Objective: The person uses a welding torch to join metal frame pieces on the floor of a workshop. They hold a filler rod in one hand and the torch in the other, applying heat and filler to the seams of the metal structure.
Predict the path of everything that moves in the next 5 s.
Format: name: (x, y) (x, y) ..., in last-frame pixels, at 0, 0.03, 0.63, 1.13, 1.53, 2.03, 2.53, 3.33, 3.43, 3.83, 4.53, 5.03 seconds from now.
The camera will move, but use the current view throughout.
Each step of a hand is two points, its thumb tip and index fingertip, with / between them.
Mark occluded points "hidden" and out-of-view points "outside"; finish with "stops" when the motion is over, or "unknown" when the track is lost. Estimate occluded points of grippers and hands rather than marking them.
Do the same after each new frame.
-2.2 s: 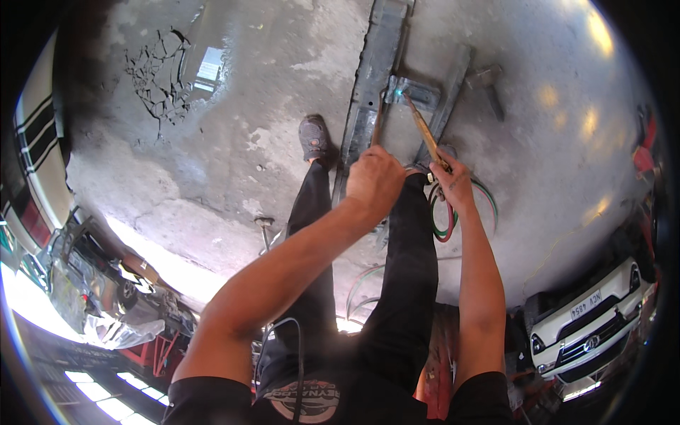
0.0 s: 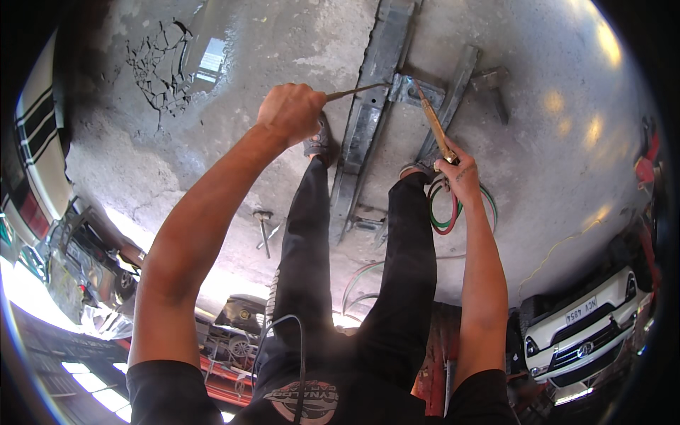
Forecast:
brass gas welding torch: (436, 126) (436, 127) (437, 122) (437, 123) (435, 125) (434, 127) (432, 128) (430, 134) (430, 135) (429, 136) stops
thin bent metal rod tool: (348, 92) (349, 93) (349, 87) (347, 86) (348, 86) (347, 87) (346, 86) (345, 86) (345, 86) (346, 88) (354, 102) (374, 117)
left hand: (303, 113)/(313, 106) (302, 114)/(313, 107) (305, 110)/(312, 102) (299, 106)/(310, 99) (301, 104)/(312, 98) (301, 103)/(311, 98) (300, 104)/(309, 97) (298, 102)/(307, 96) (299, 104)/(309, 98) (304, 109)/(311, 100) (320, 134)/(322, 128) (359, 158)/(359, 154)
right hand: (440, 162)/(444, 138) (440, 163)/(444, 139) (441, 158)/(445, 136) (440, 159)/(445, 137) (441, 163)/(445, 142) (441, 160)/(444, 145) (441, 162)/(444, 146) (438, 173)/(441, 149) (437, 173)/(442, 149) (436, 175)/(439, 151) stops

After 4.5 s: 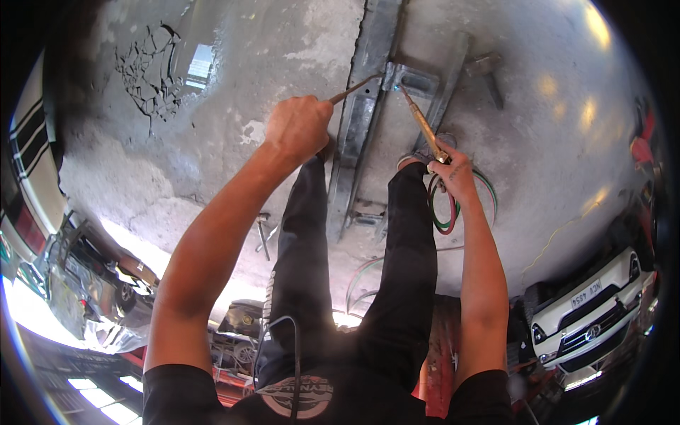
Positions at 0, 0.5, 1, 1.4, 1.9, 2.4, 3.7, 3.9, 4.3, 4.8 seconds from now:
thin bent metal rod tool: (348, 91) (370, 105) (346, 96) (342, 93) stops
left hand: (315, 126)/(316, 120) (357, 149)/(357, 145) (305, 126)/(308, 117) (302, 126)/(302, 114) (295, 121)/(300, 112) (295, 121)/(301, 111) (297, 121)/(301, 111) (295, 118)/(301, 111) (300, 122)/(302, 111) (293, 118)/(301, 110)

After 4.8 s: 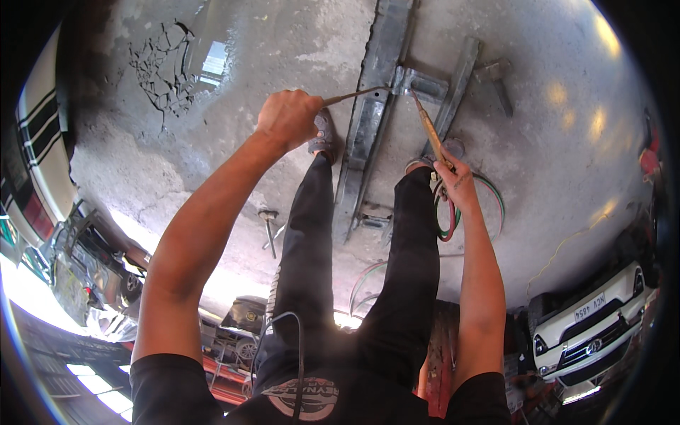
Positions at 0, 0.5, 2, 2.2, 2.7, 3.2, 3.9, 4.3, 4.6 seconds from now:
thin bent metal rod tool: (346, 97) (345, 96) (343, 95) (342, 94) (339, 93) (336, 91) (332, 88) (340, 93) (355, 96)
left hand: (301, 119)/(310, 112) (301, 119)/(308, 113) (297, 117)/(305, 109) (296, 117)/(305, 108) (292, 112)/(301, 104) (285, 105)/(297, 99) (279, 100)/(291, 95) (296, 106)/(300, 105) (323, 133)/(325, 127)

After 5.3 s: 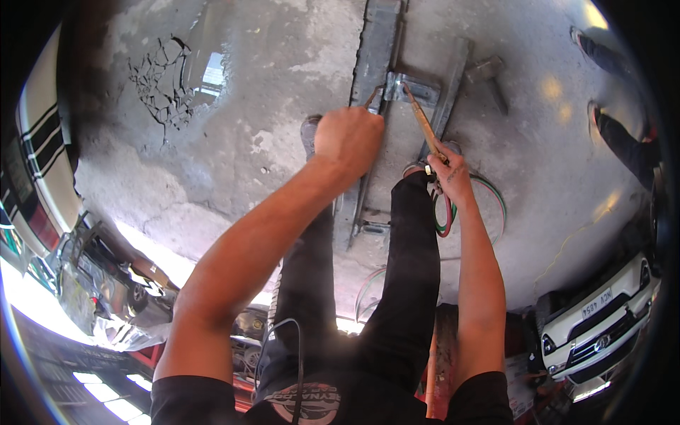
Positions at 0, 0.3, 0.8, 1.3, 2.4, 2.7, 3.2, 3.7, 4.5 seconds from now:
thin bent metal rod tool: (370, 102) (340, 90) (331, 89) (330, 90) (326, 89) stops
left hand: (365, 136)/(360, 135) (299, 112)/(304, 105) (288, 106)/(293, 101) (288, 103)/(292, 102) (278, 103)/(287, 99) unknown

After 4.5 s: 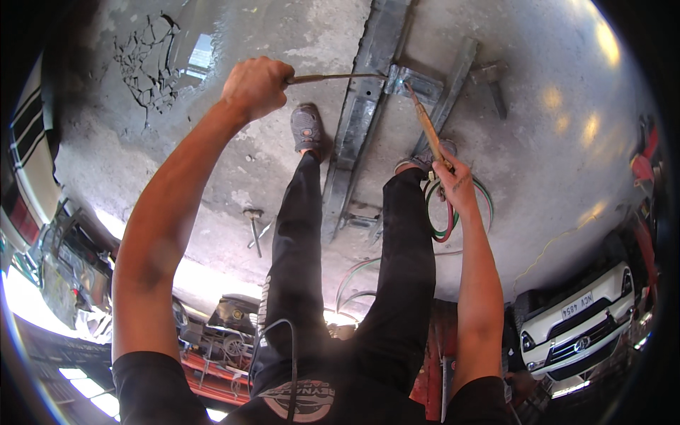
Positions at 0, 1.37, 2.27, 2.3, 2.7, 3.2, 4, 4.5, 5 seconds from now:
thin bent metal rod tool: (326, 76) (345, 95) (342, 92) (342, 93) (340, 87) (339, 86) (337, 83) stops
left hand: (273, 89)/(282, 83) (300, 125)/(318, 114) (292, 116)/(307, 111) (291, 116)/(306, 110) (292, 105)/(307, 102) (285, 108)/(305, 99) (289, 99)/(302, 97) (289, 96)/(300, 95) (279, 100)/(298, 94)

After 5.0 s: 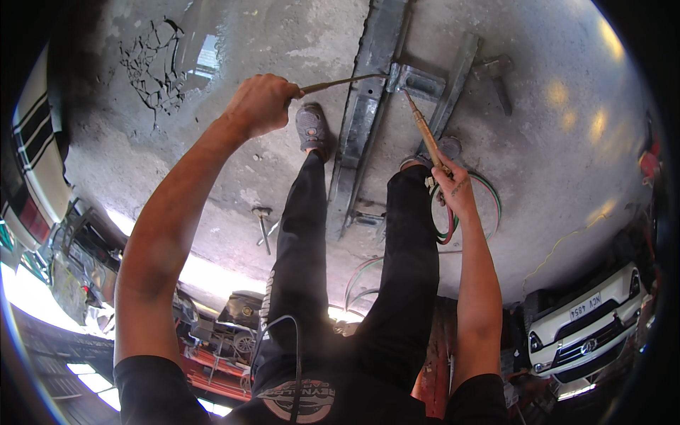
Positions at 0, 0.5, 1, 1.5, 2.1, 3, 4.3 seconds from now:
thin bent metal rod tool: (333, 83) (332, 83) (330, 83) (332, 84) (386, 119) (335, 89) (324, 81)
left hand: (279, 102)/(297, 95) (278, 102)/(298, 96) (285, 94)/(293, 93) (281, 102)/(299, 94) (400, 170)/(397, 168) (284, 108)/(299, 103) (266, 92)/(276, 90)

